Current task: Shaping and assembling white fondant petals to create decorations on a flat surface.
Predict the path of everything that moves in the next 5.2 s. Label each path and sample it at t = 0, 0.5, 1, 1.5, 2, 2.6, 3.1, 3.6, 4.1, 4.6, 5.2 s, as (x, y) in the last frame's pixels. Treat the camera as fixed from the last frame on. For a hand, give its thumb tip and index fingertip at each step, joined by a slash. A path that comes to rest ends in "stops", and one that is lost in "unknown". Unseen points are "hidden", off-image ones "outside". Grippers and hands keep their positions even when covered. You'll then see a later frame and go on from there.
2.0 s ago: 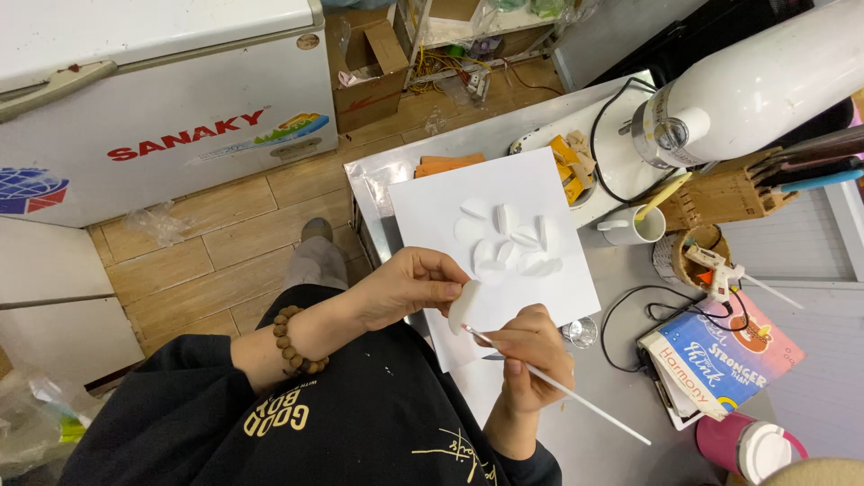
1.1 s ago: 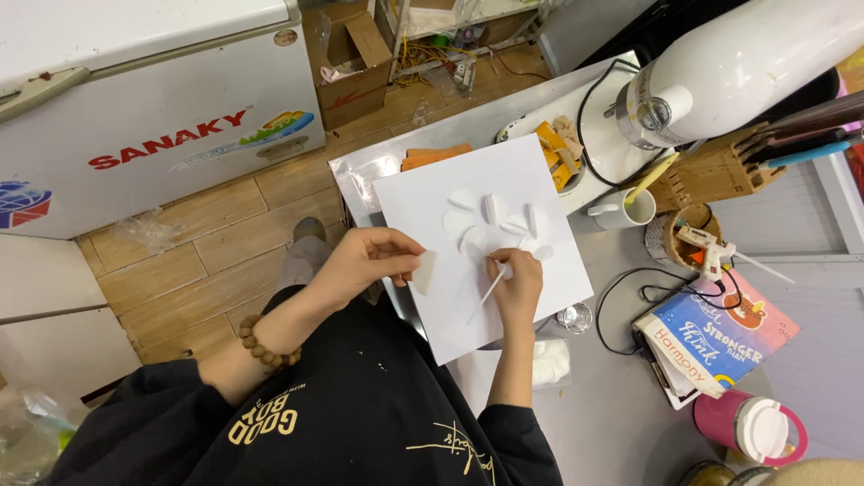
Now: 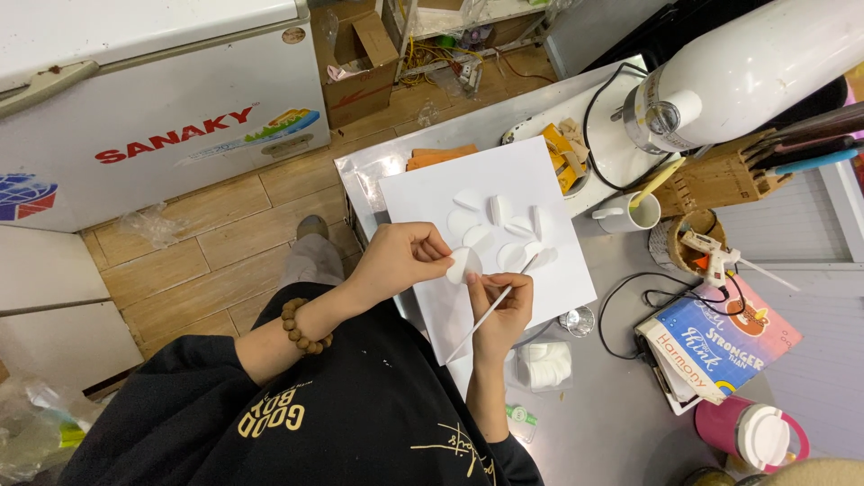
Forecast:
thin white brush: (491, 309) (490, 310) (490, 310) (471, 327) (452, 319) (508, 322) (472, 308) (489, 315) (488, 325) (509, 339) (500, 332)
white fondant petal: (460, 265) (458, 267) (458, 268) (458, 263) (461, 259) (464, 274) (466, 269) (462, 276) (459, 286) (456, 298) (451, 288)
left hand: (445, 267)/(447, 254) (444, 268)/(447, 255) (447, 267)/(445, 256) (448, 263)/(449, 254) (462, 270)/(460, 251) (457, 269)/(464, 260) (454, 264)/(459, 256) (462, 297)/(457, 267) (448, 318)/(465, 275) (448, 322)/(463, 280) (449, 313)/(466, 265)
right hand: (472, 271)/(497, 279) (469, 274)/(494, 281) (470, 276)/(499, 282) (471, 288)/(468, 286) (450, 285)/(452, 283) (478, 276)/(495, 286) (455, 271)/(471, 253) (463, 276)/(454, 269) (451, 290)/(451, 270) (475, 302)/(451, 282) (475, 297)/(456, 268)

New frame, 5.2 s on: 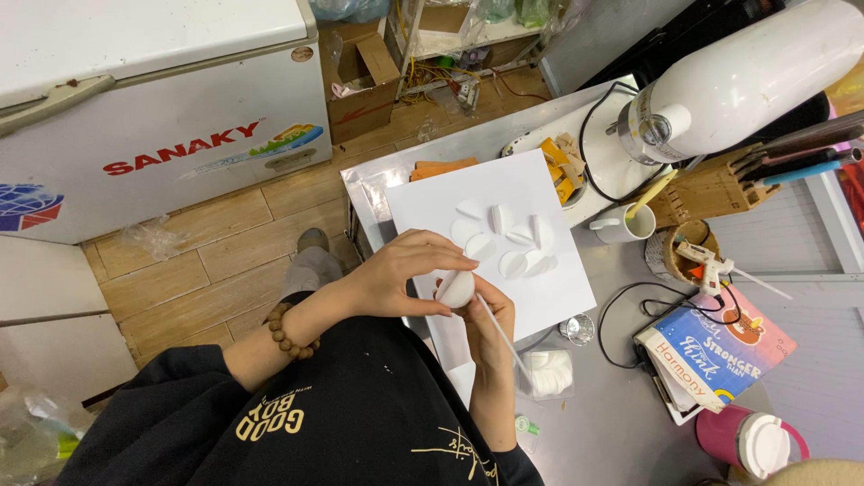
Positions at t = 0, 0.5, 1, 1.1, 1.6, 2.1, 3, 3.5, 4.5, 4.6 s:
thin white brush: (502, 336) (512, 331) (533, 341) (528, 339) (532, 327) (494, 267) (510, 309) (510, 302) stops
white fondant petal: (456, 289) (474, 273) (528, 180) (527, 181) stops
white fondant petal: (479, 247) (479, 247) (479, 247) (479, 247) (479, 247) (479, 247) (486, 284) (486, 286) (481, 276) (482, 276)
left hand: (453, 315)/(470, 269) (468, 301)/(484, 256) (504, 205)/(520, 173) (514, 213)/(533, 166) (462, 217)/(462, 211) (444, 227)/(445, 214) (468, 285)/(470, 267) (473, 291)/(478, 280) (464, 269)/(468, 261) (466, 273)/(472, 263)
right hand: (477, 301)/(459, 274) (490, 291)/(474, 268) (527, 302)/(528, 290) (523, 301)/(525, 288) (523, 293)/(527, 284) (478, 262)/(498, 268) (490, 290)/(514, 298) (483, 289)/(508, 296) (483, 285)/(508, 289) (478, 282)/(507, 285)

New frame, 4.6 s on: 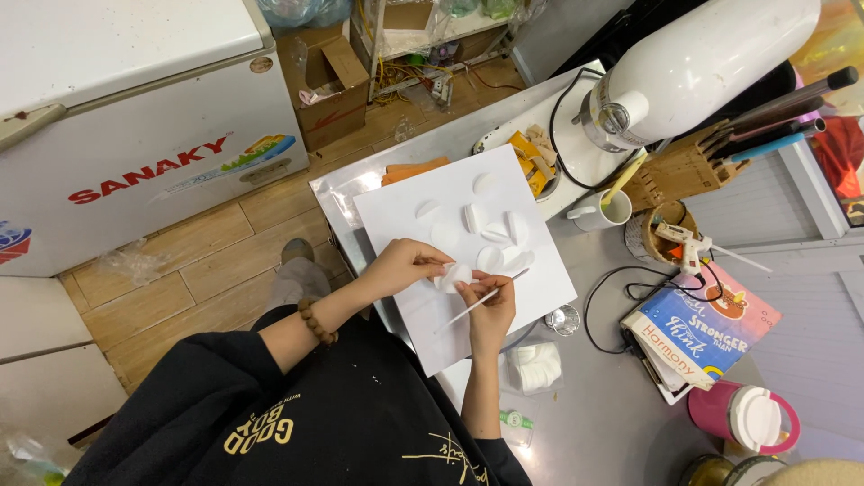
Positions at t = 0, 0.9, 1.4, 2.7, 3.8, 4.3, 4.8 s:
thin white brush: (482, 300) (489, 332) (491, 329) (474, 333) (484, 332) (495, 335) (498, 341)
white fondant petal: (455, 277) (453, 300) (459, 293) (453, 288) (448, 284) (440, 296) (446, 287)
left hand: (441, 274)/(447, 264) (444, 328)/(462, 284) (441, 296)/(457, 278) (436, 289)/(451, 275) (433, 284)/(445, 265) (430, 287)/(436, 275) (442, 321)/(441, 267)
right hand: (455, 283)/(484, 283) (460, 305)/(480, 294) (462, 299)/(490, 291) (450, 299)/(471, 278) (459, 293)/(465, 284) (458, 298)/(459, 293) (455, 293)/(458, 293)

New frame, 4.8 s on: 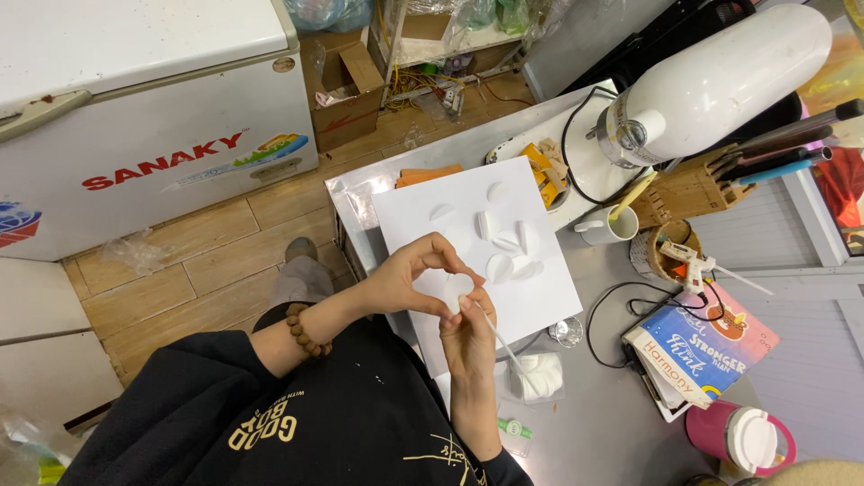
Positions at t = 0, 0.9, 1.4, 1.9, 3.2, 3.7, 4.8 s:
thin white brush: (505, 346) (483, 338) (478, 339) (487, 342) (482, 337) (469, 342) (498, 348)
white fondant petal: (458, 289) (460, 276) (454, 281) (454, 286) (467, 279) (449, 290) (463, 307)
left hand: (454, 322)/(456, 268) (457, 285)/(444, 257) (451, 286)/(438, 256) (452, 301)/(465, 281) (457, 295)/(454, 255) (453, 280)/(450, 280) (461, 332)/(476, 296)
right hand: (464, 295)/(467, 295) (457, 294)/(460, 292) (455, 290)/(450, 294) (459, 293)/(451, 299) (477, 284)/(464, 294) (452, 293)/(449, 308) (471, 316)/(460, 300)

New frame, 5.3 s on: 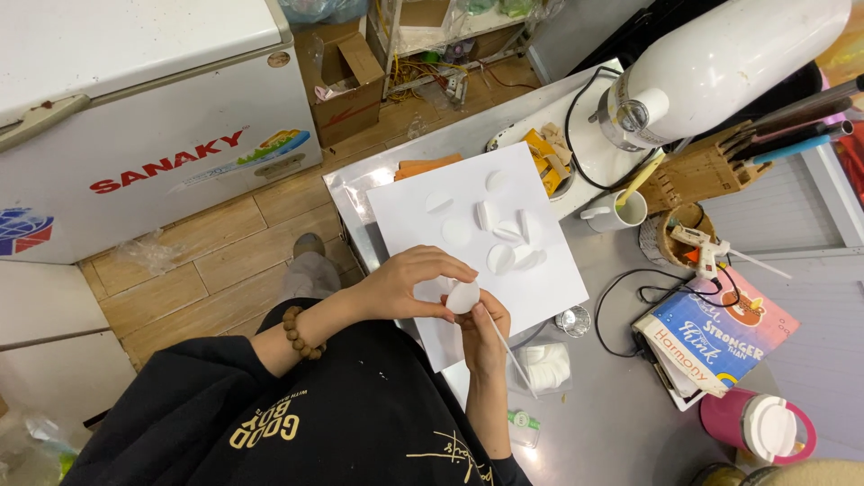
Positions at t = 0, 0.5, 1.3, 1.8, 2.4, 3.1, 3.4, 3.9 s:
thin white brush: (508, 347) (499, 351) (610, 344) (618, 350) (532, 368) (530, 356) (573, 305) (513, 332)
white fondant petal: (462, 297) (462, 301) (443, 277) (442, 277) (458, 290) stops
left hand: (457, 319)/(471, 281) (458, 324)/(474, 287) (435, 298)/(448, 250) (436, 299)/(449, 246) (453, 312)/(464, 251) (454, 309)/(465, 248) (451, 314)/(447, 274) (455, 312)/(456, 292)
right hand: (480, 304)/(460, 290) (463, 309)/(455, 288) (600, 319)/(590, 329) (600, 322)/(603, 329) (489, 327)/(484, 309) (481, 325)/(464, 317) (561, 297)/(523, 299) (468, 295)/(480, 297)

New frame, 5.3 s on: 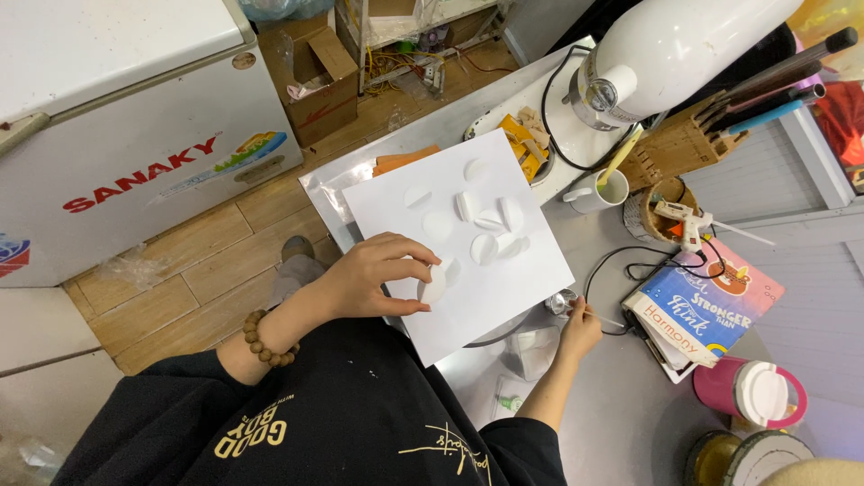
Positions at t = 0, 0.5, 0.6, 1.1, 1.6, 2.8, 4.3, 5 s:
thin white brush: (598, 317) (611, 326) (604, 343) (527, 331) (525, 340) (488, 332) (483, 311) (480, 309)
white fondant petal: (432, 285) (434, 289) (438, 292) (440, 298) (439, 294) (445, 311) (451, 272) (451, 272)
left hand: (431, 305)/(426, 283) (432, 307)/(432, 277) (438, 311)/(442, 271) (440, 315)/(448, 274) (436, 312)/(446, 269) (443, 335)/(441, 293) (446, 259)/(439, 256) (450, 263)/(446, 259)
right hand: (583, 297)/(570, 304) (600, 297)/(586, 302) (592, 304)/(568, 303) (499, 308)/(474, 303) (486, 321)/(463, 325) (457, 309)/(452, 303) (465, 278)/(467, 279) (462, 278)/(465, 278)

